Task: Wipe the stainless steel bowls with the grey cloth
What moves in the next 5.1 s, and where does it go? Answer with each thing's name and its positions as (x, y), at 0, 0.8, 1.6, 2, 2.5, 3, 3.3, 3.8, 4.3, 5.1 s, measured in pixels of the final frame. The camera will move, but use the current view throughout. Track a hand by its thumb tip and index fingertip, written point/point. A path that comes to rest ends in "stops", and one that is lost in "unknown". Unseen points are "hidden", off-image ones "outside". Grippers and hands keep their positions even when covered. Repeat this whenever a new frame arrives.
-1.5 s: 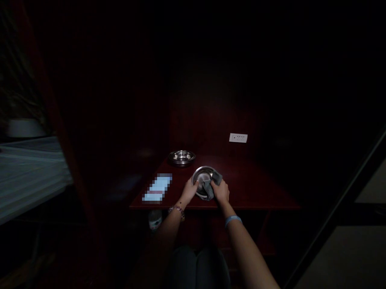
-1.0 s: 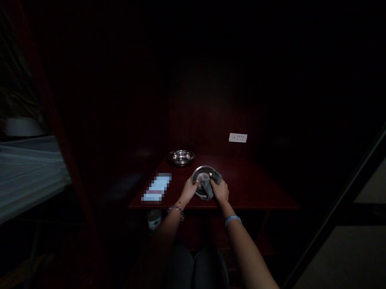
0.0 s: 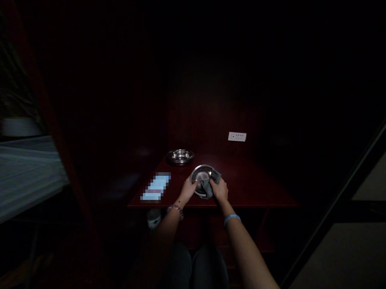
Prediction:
left hand: (198, 181)/(198, 176) (198, 180)/(197, 176) (200, 179)/(198, 173) (201, 177)/(197, 168) (204, 181)/(200, 170) (198, 174)/(200, 170) (203, 178)/(199, 167) (207, 183)/(202, 170) (203, 178)/(201, 170) (202, 178)/(203, 173)

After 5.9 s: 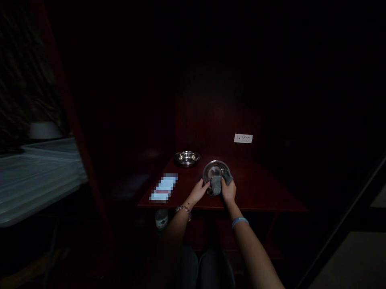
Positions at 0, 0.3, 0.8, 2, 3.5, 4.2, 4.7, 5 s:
left hand: (211, 182)/(211, 178) (205, 177)/(208, 173) (210, 180)/(206, 169) (212, 184)/(207, 171) (212, 185)/(207, 174) (208, 182)/(208, 173) (205, 181)/(207, 175) (206, 180)/(207, 176)

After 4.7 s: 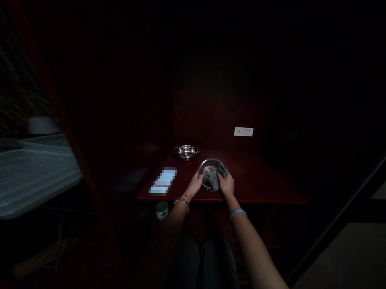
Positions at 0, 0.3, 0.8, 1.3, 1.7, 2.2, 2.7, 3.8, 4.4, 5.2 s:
left hand: (204, 174)/(205, 169) (204, 174)/(205, 170) (205, 177)/(205, 168) (204, 176)/(202, 166) (205, 175)/(205, 171) (205, 175)/(204, 169) (204, 174)/(203, 169) (208, 174)/(204, 162) (212, 180)/(208, 166) (206, 171)/(204, 164)

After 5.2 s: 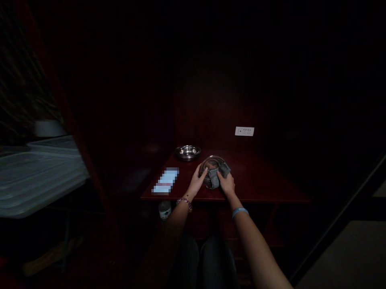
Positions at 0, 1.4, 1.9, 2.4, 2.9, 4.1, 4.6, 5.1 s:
left hand: (208, 170)/(206, 163) (202, 167)/(202, 165) (201, 171)/(199, 169) stops

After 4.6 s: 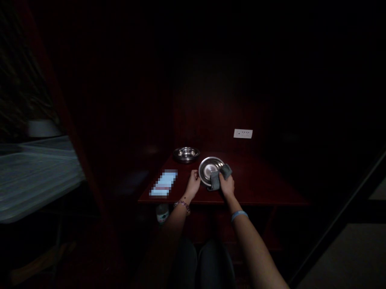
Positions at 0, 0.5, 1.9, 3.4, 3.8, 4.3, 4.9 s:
small stainless steel bowl: (212, 171) (211, 172) (201, 167) (254, 162) (257, 158) (253, 159) (252, 159)
left hand: (201, 175)/(200, 173) (201, 174)/(200, 173) (195, 171)/(193, 168) (215, 187)/(220, 182) (214, 188)/(219, 184) (213, 189)/(218, 183) (212, 183)/(215, 182)
right hand: (221, 174)/(223, 172) (220, 174)/(222, 172) (225, 173)/(228, 173) (259, 162)/(258, 162) (262, 159)/(263, 162) (258, 161)/(261, 164) (261, 160)/(270, 163)

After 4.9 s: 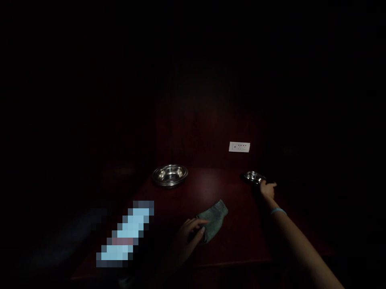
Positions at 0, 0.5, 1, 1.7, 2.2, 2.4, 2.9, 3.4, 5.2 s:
grey cloth: (212, 219) (201, 236) (201, 236) (201, 236) (201, 236) (213, 222) (232, 221) (202, 214) hidden
wider stainless steel bowl: (170, 174) (170, 174) (169, 176) (182, 165) (176, 198) (174, 199) (190, 200) hidden (202, 213)
left hand: (204, 229)/(209, 224) (177, 214)/(178, 225) (168, 216)/(172, 224) (166, 213)/(172, 208) (173, 212)/(174, 205) (173, 212)/(173, 205) (184, 211)/(177, 201) unknown
right hand: (265, 181)/(275, 184) (177, 178)/(177, 173) (171, 184)/(174, 183) (187, 184)/(185, 181) (206, 223)/(214, 199) (203, 234)/(215, 215) (241, 219)/(236, 216) (212, 230)/(205, 216) unknown

